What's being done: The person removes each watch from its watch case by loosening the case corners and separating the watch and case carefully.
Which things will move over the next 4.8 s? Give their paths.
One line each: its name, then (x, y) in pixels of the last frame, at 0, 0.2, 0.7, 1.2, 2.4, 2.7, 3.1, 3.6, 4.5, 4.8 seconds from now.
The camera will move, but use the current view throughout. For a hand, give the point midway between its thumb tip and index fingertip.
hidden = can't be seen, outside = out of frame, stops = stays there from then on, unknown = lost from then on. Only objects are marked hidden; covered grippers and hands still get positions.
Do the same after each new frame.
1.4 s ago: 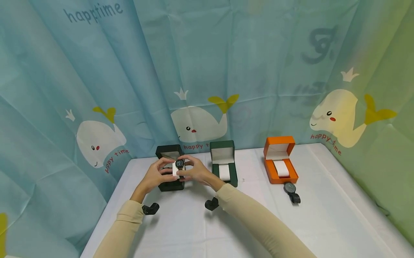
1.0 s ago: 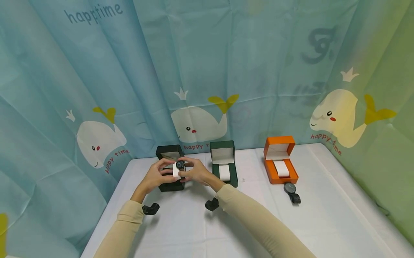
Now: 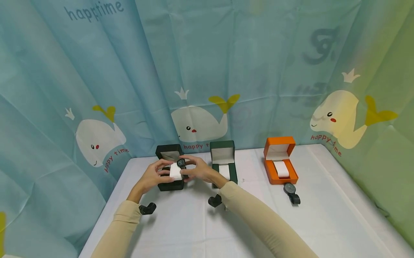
black wristwatch: (182, 167) (183, 167) (184, 166) (185, 167) (183, 173) (180, 177) (177, 184) (169, 193) (165, 202) (165, 202)
left hand: (173, 172) (172, 172) (169, 173) (167, 172) (166, 170) stops
right hand: (179, 165) (180, 164) (181, 163) (181, 165) (179, 172) (176, 176) (172, 183) (164, 191) (159, 200) (159, 201)

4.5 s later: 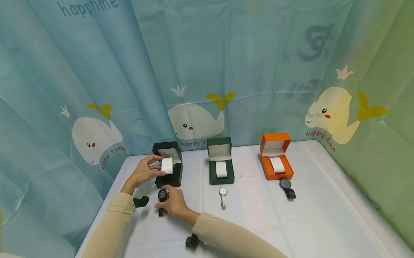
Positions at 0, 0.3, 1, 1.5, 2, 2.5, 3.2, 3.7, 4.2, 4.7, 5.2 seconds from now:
left hand: (164, 166) (163, 166) (163, 166) (163, 167) (163, 167) (163, 167) (164, 169) (166, 169) (166, 170) (167, 172) (168, 175)

